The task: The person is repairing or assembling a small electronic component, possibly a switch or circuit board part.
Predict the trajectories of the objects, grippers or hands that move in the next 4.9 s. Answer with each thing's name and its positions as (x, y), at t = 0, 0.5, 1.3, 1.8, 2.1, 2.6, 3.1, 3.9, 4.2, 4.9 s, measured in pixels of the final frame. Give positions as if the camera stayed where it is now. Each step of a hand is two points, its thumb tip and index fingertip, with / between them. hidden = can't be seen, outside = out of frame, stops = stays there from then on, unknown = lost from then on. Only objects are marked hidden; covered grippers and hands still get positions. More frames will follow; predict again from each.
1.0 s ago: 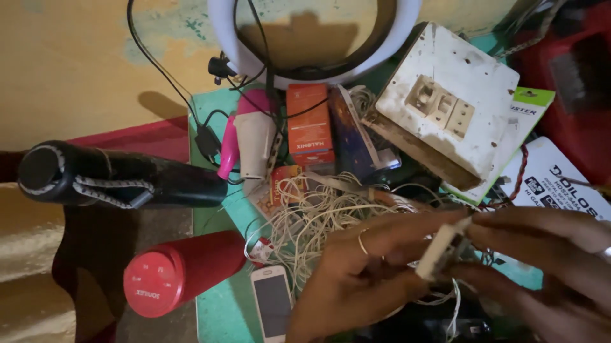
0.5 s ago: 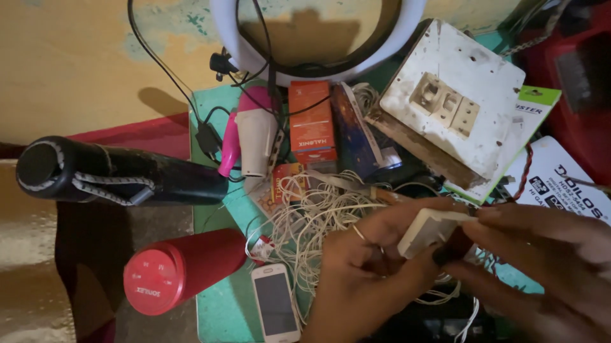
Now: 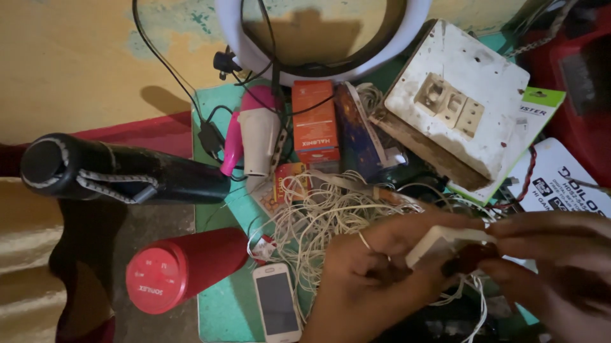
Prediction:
small white plastic electronic housing: (447, 245) (443, 235) (446, 225) (448, 235) (449, 234) (448, 234) (438, 237) (437, 233) (436, 225) (461, 223)
left hand: (444, 273)/(458, 222) (446, 256)/(454, 207) (437, 239)/(441, 204) (441, 241)/(448, 216) (436, 240)/(444, 219) (440, 248)/(447, 218) (434, 280)/(421, 203) (423, 253)/(401, 192) (430, 250)/(409, 189) (439, 253)/(437, 224)
right hand: (486, 272)/(492, 261) (486, 251)/(497, 223) (469, 249)/(475, 203) (477, 246)/(477, 223) (468, 247)/(468, 221) (475, 249)/(475, 220) (469, 268)/(479, 260) (463, 262)/(448, 228) (482, 248)/(464, 222) (493, 235)/(484, 213)

